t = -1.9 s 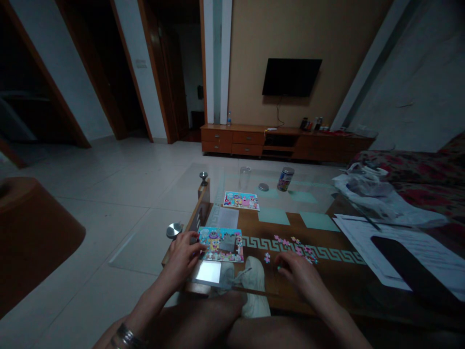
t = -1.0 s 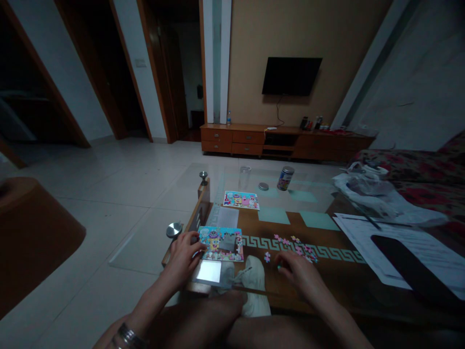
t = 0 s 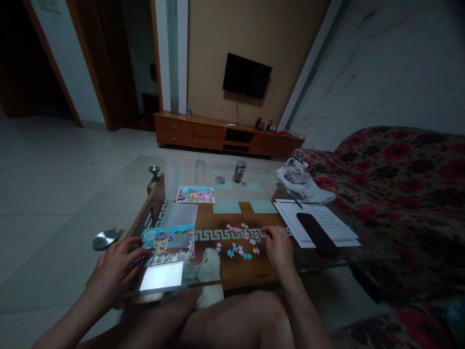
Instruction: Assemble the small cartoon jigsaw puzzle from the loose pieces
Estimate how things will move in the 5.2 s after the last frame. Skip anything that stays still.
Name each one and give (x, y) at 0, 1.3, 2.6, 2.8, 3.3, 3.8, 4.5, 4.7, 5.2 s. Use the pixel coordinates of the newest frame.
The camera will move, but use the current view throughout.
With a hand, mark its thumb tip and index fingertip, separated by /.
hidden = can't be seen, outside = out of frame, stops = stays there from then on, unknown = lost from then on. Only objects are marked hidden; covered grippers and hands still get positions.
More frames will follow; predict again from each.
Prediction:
multicolored jigsaw piece: hidden (236, 241) (148, 235) (151, 240) (150, 242) (152, 239) (145, 238) (140, 238) (139, 239)
left hand: (139, 258)/(148, 254) (134, 251)/(144, 246) (133, 237)/(137, 235) (137, 238)/(141, 236) (138, 238)/(142, 235) (140, 240)/(139, 239) (137, 238)/(136, 243) stops
right hand: (269, 235)/(261, 233) (235, 245)/(234, 244) (148, 235)/(148, 238) (155, 240)/(151, 240) (154, 243)/(150, 243) (152, 235)/(151, 238) (151, 235)/(146, 235) (150, 238)/(143, 234) (145, 236)/(144, 236)

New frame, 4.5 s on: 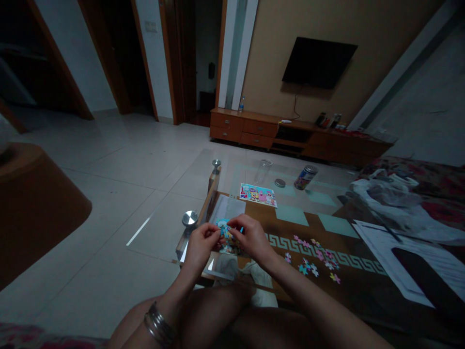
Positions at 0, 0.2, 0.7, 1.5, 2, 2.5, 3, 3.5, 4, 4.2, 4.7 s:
multicolored jigsaw piece: (226, 231) (223, 230) (224, 231) (221, 235) (219, 239) (219, 240) (219, 241) (221, 243) hidden hidden hidden
left hand: (223, 231)/(219, 234) (222, 230)/(219, 233) (224, 232)/(220, 234) (221, 235)/(221, 238) (216, 239)/(219, 239) (217, 241)/(219, 240) (218, 244)/(221, 241) (219, 257)/(226, 244) (220, 259)/(226, 243) (221, 260)/(228, 244) (222, 251)/(226, 241)
right hand: (231, 229)/(227, 228) (230, 232)/(226, 228) (228, 230)/(228, 229) (229, 234)/(230, 234) (230, 237)/(231, 239) (232, 236)/(232, 239) (231, 241)/(232, 240) (235, 240)/(234, 240) stops

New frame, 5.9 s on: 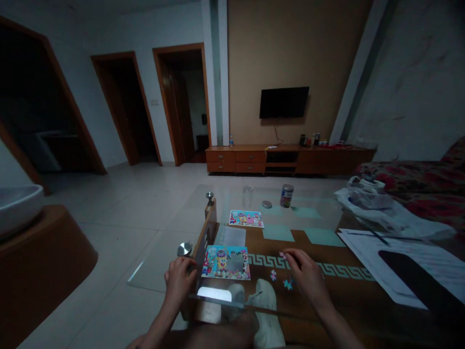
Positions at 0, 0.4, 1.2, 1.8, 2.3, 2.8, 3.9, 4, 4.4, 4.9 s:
left hand: (191, 269)/(195, 266) (195, 268)/(200, 267) (201, 270)/(209, 265) (197, 264)/(200, 260) (197, 264)/(201, 261) stops
right hand: (287, 254)/(283, 255) (295, 260)/(291, 261) (296, 261)/(293, 261) (322, 268)/(315, 267) (275, 274)/(276, 275) (288, 267)/(283, 266) (294, 283)/(291, 284) (287, 286)/(285, 285) (290, 288)/(284, 285) (291, 286)/(287, 284)

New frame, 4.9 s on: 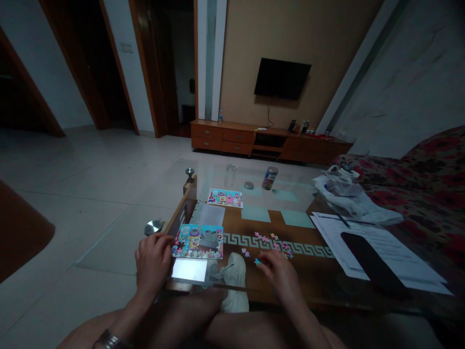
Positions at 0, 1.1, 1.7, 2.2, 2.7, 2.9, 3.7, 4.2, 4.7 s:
right hand: (263, 264)/(259, 261) (276, 254)/(271, 255) (304, 256)/(298, 253) (299, 258)/(292, 256) (298, 259)/(291, 257) (298, 259)/(291, 257) (294, 259)/(287, 259) (302, 258)/(295, 248) (299, 260)/(291, 252)

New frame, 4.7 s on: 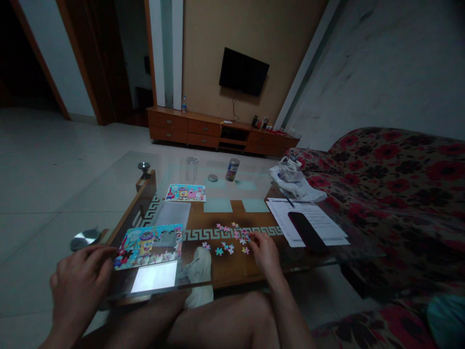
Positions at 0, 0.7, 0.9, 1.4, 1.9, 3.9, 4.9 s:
pink jigsaw piece: hidden (248, 237) (249, 237) (250, 236) (241, 234) (121, 273) (78, 274)
left hand: (108, 260)/(117, 253) (107, 254)/(116, 251) (107, 254)/(117, 251) (106, 255)/(117, 251) (104, 255)/(113, 250) (118, 266)/(120, 267) (77, 264)/(86, 261)
right hand: (255, 242)/(249, 236) (249, 237)/(250, 239) (249, 238)/(252, 240) (249, 239)/(252, 239) (243, 235)/(240, 235) (136, 267)/(134, 272) (138, 246)/(138, 248)

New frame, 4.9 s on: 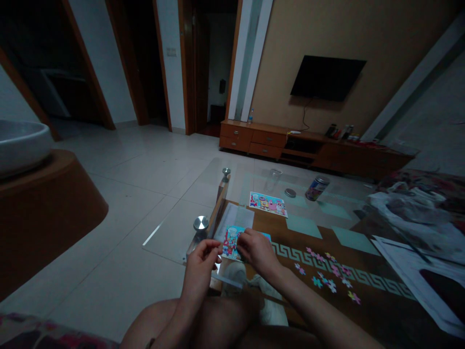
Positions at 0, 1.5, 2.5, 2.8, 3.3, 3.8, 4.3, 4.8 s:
pink jigsaw piece: (219, 256) hidden (230, 247) stops
left hand: (221, 248)/(220, 246) (226, 262)/(231, 248) (228, 265)/(232, 249) (227, 265)/(231, 248) (228, 266)/(231, 248) (227, 265)/(231, 248) (228, 262)/(225, 246) (228, 264)/(226, 246)

